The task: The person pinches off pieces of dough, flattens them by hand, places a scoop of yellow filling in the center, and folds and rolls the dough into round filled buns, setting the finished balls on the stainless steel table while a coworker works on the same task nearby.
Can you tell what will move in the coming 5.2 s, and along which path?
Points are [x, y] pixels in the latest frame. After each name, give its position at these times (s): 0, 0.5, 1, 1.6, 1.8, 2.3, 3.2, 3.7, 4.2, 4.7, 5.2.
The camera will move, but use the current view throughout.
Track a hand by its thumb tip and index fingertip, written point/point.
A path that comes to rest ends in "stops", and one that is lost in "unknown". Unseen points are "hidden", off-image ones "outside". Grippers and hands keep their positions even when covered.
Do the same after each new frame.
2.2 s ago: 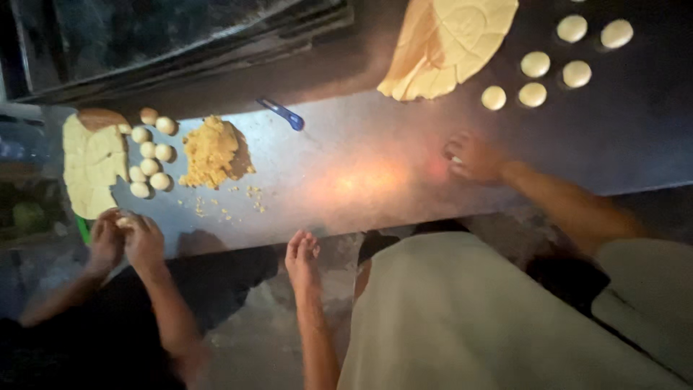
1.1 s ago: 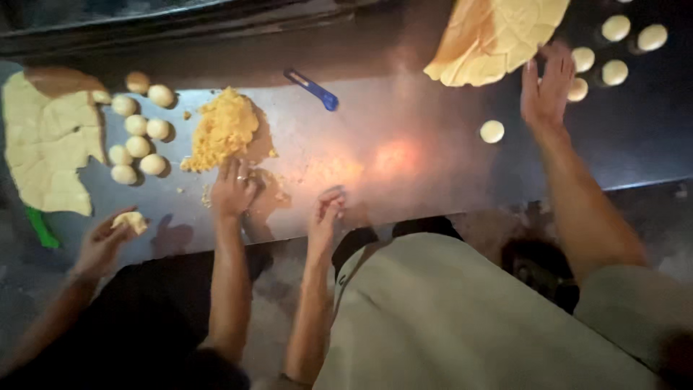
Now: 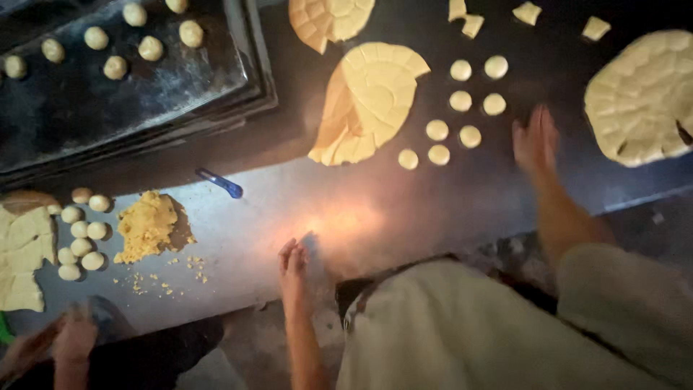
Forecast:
pale dough piece (bun): hidden hidden hidden hidden [382, 194] [293, 224] [228, 310] [240, 313] [241, 297] [271, 225] [338, 188]
small lump of yellow filling: hidden hidden hidden hidden hidden hidden [189, 192] [209, 200] [222, 215] [311, 200] [340, 190]
left hand: [297, 249]/[296, 240] [311, 157]/[305, 147] [352, 195]/[353, 183] [283, 301]/[284, 291] [297, 281]/[300, 271] [281, 223]/[296, 211] [227, 310]/[230, 299] [231, 312]/[240, 301] [225, 285]/[242, 286] [256, 218]/[267, 217] [330, 191]/[334, 176]
right hand: [512, 114]/[542, 90] [519, 160]/[539, 145] [467, 161]/[465, 151] [382, 127]/[390, 120] [383, 184]/[386, 178] [290, 215]/[288, 211] [179, 189]/[179, 185] [213, 198]/[208, 198] [227, 212]/[225, 211] [317, 206]/[316, 192] [350, 192]/[341, 171]

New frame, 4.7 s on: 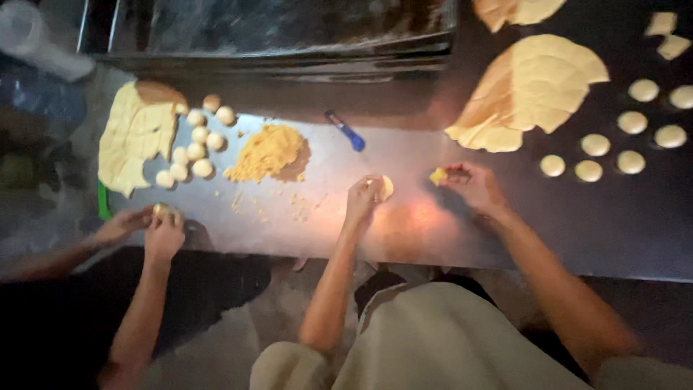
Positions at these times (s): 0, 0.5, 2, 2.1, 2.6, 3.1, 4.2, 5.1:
pale dough piece (bun): [384, 188] [490, 171] [477, 216] [479, 216] [475, 217] hidden [520, 212] [508, 207]
small lump of yellow filling: [437, 175] [490, 173] hidden hidden hidden hidden hidden hidden
left hand: [375, 176]/[382, 180] [478, 172]/[482, 159] [471, 225]/[476, 209] [472, 222]/[478, 207] [468, 219]/[474, 208] [468, 222]/[471, 212] [386, 227]/[389, 221] [392, 242]/[394, 235]
right hand: [443, 183]/[444, 170] [504, 178]/[506, 154] [483, 215]/[484, 203] [484, 216]/[485, 207] [484, 218]/[484, 205] [483, 217]/[482, 213] [522, 218]/[521, 209] [522, 216]/[508, 208]

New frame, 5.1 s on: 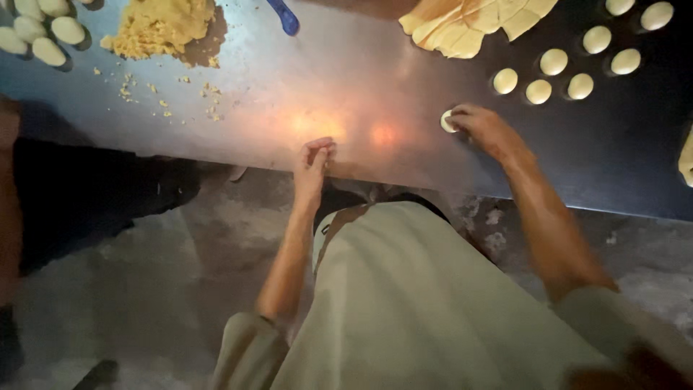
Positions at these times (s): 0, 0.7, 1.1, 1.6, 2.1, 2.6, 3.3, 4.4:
pale dough piece (bun): [450, 120] [450, 119] [448, 121] [446, 122] outside [589, 109] [485, 167] hidden
left hand: [324, 150]/[327, 143] [318, 144]/[322, 137] [284, 139]/[290, 133] [284, 167]/[288, 161] [322, 122]/[328, 117] [334, 148]/[337, 143] [354, 144]/[358, 139] [300, 151]/[306, 147]
right hand: [463, 132]/[450, 121] [457, 118]/[454, 114] [449, 117]/[454, 110] [440, 84]/[439, 69] [659, 125]/[685, 116] [567, 125]/[596, 113] [476, 160]/[480, 151] [492, 130]/[503, 126]

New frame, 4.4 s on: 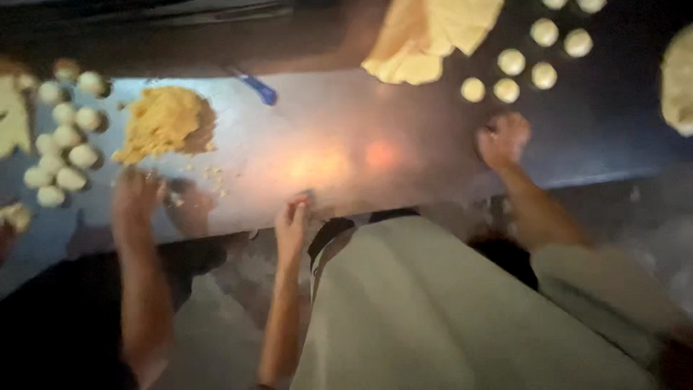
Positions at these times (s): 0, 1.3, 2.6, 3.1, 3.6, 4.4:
pale dough piece (bun): hidden hidden hidden [408, 140] [414, 152] [297, 185]
left hand: [303, 204]/[307, 199] [297, 185]/[300, 177] [435, 82]/[431, 61] [408, 167]/[412, 160] [410, 158]/[407, 149] [282, 184]/[293, 171]

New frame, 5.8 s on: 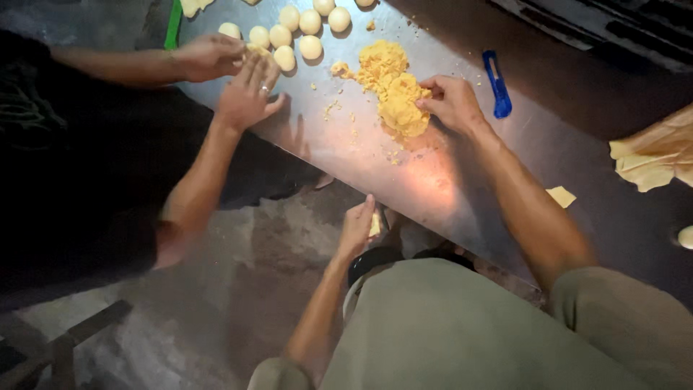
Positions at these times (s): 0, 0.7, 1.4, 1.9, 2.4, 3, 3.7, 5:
pale dough piece (bun): [375, 224] [380, 210] [374, 219] [380, 196] [506, 144] [434, 159] [603, 243] [615, 277]
small lump of yellow filling: [422, 97] [434, 102] [430, 100] [465, 117] [510, 148] [434, 160] [602, 248] [613, 277]
left hand: [368, 199]/[377, 216] [380, 206]/[386, 198] [371, 189]/[375, 209] [379, 162]/[389, 176] [491, 133]/[505, 134] [440, 165]/[435, 148] [598, 253]/[597, 219] [604, 275]/[607, 259]
right hand: [420, 103]/[422, 87] [440, 95]/[433, 94] [429, 96]/[428, 86] [468, 119]/[468, 107] [513, 155]/[522, 144] [525, 157]/[530, 145] [611, 250]/[608, 235] [617, 296]/[631, 272]

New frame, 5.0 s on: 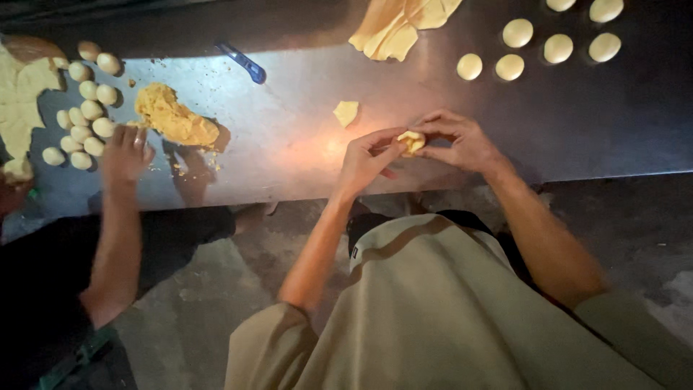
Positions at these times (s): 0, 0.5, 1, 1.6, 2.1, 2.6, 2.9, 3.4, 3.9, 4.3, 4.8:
pale dough piece (bun): [410, 142] [403, 129] [399, 134] [405, 133] [403, 126] [403, 123] [407, 127] [423, 120] [439, 113] stops
left hand: [399, 147]/[402, 131] [394, 142]/[387, 123] [391, 148]/[394, 115] [402, 134]/[404, 122] [396, 124]/[402, 110] [397, 121]/[402, 110] [398, 125]/[402, 115] [398, 126]/[388, 103] [306, 173]/[308, 162] [312, 172]/[317, 163] [355, 110]/[354, 95]
right hand: [422, 156]/[413, 130] [399, 129]/[400, 124] [410, 140]/[407, 118] [408, 131]/[405, 125] [406, 134]/[407, 118] [407, 119]/[408, 107] [405, 133]/[407, 120] [401, 131]/[397, 121] [443, 117]/[447, 117] [447, 111]/[444, 105] [456, 121]/[441, 109]

